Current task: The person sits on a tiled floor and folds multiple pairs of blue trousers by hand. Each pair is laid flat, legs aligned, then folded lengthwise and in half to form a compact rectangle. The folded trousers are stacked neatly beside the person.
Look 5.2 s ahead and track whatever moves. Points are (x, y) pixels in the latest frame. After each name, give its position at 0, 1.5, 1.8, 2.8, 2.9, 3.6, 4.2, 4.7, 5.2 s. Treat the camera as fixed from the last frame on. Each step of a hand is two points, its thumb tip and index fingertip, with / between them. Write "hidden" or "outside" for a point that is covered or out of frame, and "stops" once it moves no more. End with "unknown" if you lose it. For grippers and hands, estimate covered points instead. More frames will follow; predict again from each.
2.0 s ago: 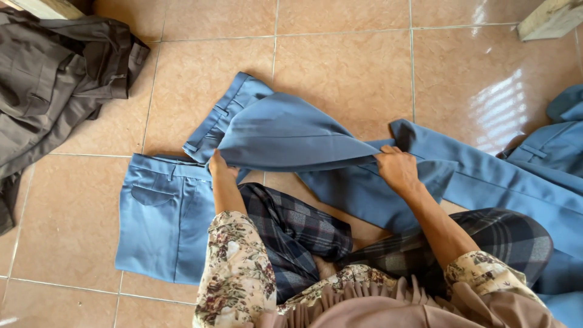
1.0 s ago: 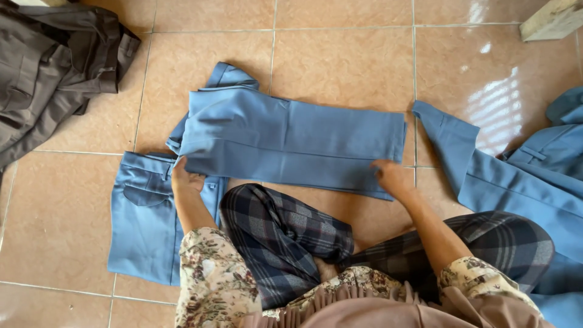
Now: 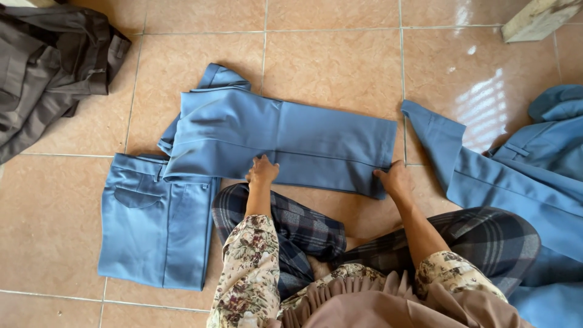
blue trousers: (278, 141) (280, 135) (280, 134) (281, 137) (282, 138) (342, 151) (298, 143) (294, 136) (294, 135)
left hand: (276, 164)/(263, 158) (304, 139)/(294, 125) (300, 142)/(286, 127) (299, 160)/(290, 150) (299, 159)/(289, 149) (420, 178)/(410, 166) (282, 143)/(289, 153) (305, 155)/(296, 138) (317, 159)/(306, 143)
right hand: (374, 173)/(394, 169) (359, 154)/(365, 137) (360, 153)/(367, 135) (386, 163)/(403, 159) (383, 156)/(396, 152) (501, 146)/(500, 136) (337, 175)/(341, 144) (356, 161)/(358, 142) (367, 161)/(384, 144)

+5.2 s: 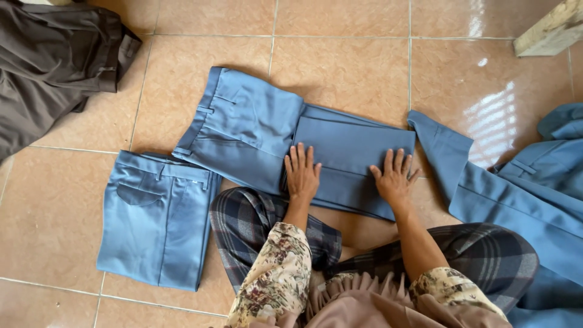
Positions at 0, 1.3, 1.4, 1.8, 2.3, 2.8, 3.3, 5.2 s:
blue trousers: (299, 138) (326, 153) (331, 153) (341, 153) (327, 148) (345, 151) (342, 152) (289, 166)
left hand: (321, 164)/(311, 147) (337, 169)/(330, 155) (341, 169)/(334, 156) (349, 198)/(361, 194) (371, 224)/(365, 216) (325, 169)/(317, 161) (299, 173)/(277, 155) (295, 138)/(255, 139)
right hand: (372, 168)/(390, 152) (425, 179)/(428, 151) (428, 177)/(431, 148) (387, 123)/(401, 109) (340, 181)/(349, 160) (367, 177)/(371, 153) (346, 179)/(349, 159) (338, 199)/(336, 185)

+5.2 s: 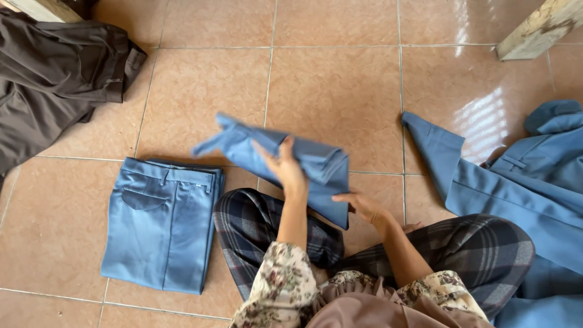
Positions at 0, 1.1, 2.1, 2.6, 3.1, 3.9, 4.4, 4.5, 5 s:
blue trousers: (287, 164) (340, 171) (139, 205) (170, 217) (157, 214) stops
left hand: (291, 131)/(255, 135) (341, 201)/(329, 199) (123, 266)/(106, 259) (175, 284)/(159, 290) (169, 240)/(144, 242) (235, 159)/(207, 150) (387, 145)/(368, 125) (427, 157)/(410, 133) (493, 187)/(480, 164)
right hand: (335, 196)/(333, 184) (379, 155)/(385, 157) (168, 156)/(181, 135) (215, 190)/(222, 168) (178, 210)/(169, 187) (264, 160)/(264, 132) (395, 153)/(416, 130) (435, 160)/(462, 139) (554, 200)/(581, 180)

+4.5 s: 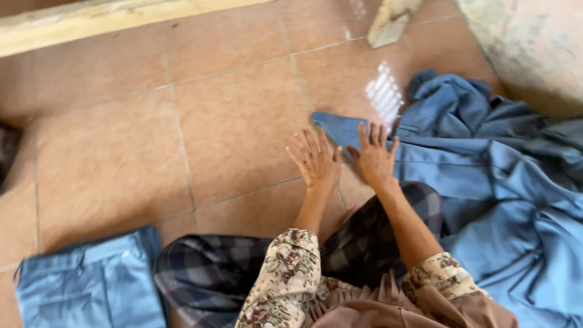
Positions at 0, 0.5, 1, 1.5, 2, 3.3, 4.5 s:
blue trousers: (465, 171) (465, 171) (492, 164) (445, 153) (388, 131) (304, 134) (239, 167)
left hand: (339, 149)/(319, 132) (398, 155)/(383, 139) (389, 133)/(370, 131) (317, 147)/(311, 141) (324, 149)/(323, 148) (218, 123)/(209, 122) (260, 194)/(261, 203)
right hand: (347, 148)/(361, 124) (445, 149)/(455, 127) (410, 140)/(407, 133) (433, 135)/(453, 112) (414, 121)/(415, 95) (309, 168)/(305, 163) (347, 168)/(343, 168)

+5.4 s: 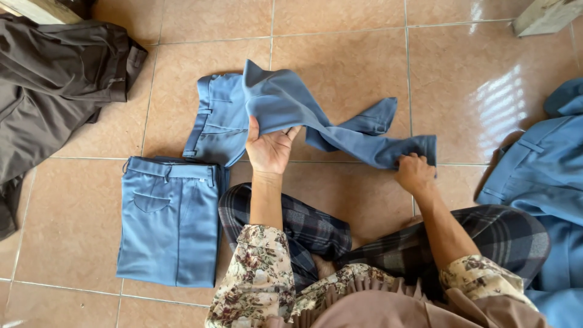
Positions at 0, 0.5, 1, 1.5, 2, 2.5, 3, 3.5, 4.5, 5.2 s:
blue trousers: (287, 114) (292, 114) (296, 126) (293, 128) (294, 134) (296, 134) (296, 134) (297, 135) (307, 138) (309, 144)
left hand: (249, 114)/(272, 101) (241, 118)/(268, 104) (216, 125)/(231, 117) (193, 112)/(207, 106) (215, 151)/(219, 162) (303, 168)/(293, 150) (296, 178)/(290, 156) (294, 167)/(287, 151) (335, 162)/(328, 144) (311, 156)/(298, 144)
right hand: (400, 168)/(402, 163) (291, 162)/(292, 147) (367, 136)/(370, 128) (419, 132)/(418, 129) (413, 169)/(410, 168) (396, 149)/(409, 142) (397, 136)/(403, 133) (396, 152)/(415, 148) (375, 164)/(385, 146) (408, 158)/(430, 144)

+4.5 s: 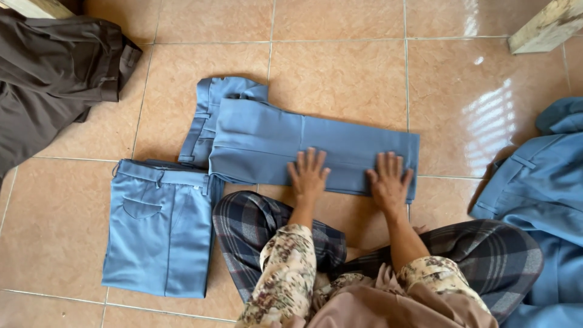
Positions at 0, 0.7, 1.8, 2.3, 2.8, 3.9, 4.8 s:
blue trousers: (299, 146) (301, 151) (377, 160) (329, 147) (314, 147) (313, 146) (388, 161)
left hand: (327, 169)/(320, 152) (303, 163)/(290, 151) (430, 187)/(418, 176) (317, 151)/(330, 156) (307, 162)/(301, 164) (332, 167)/(328, 148) (397, 193)/(390, 187)
right hand: (366, 173)/(376, 155) (398, 168)/(420, 154) (553, 150)/(551, 142) (383, 155)/(381, 127) (389, 160)/(391, 143) (404, 164)/(412, 149) (474, 156)/(479, 133)

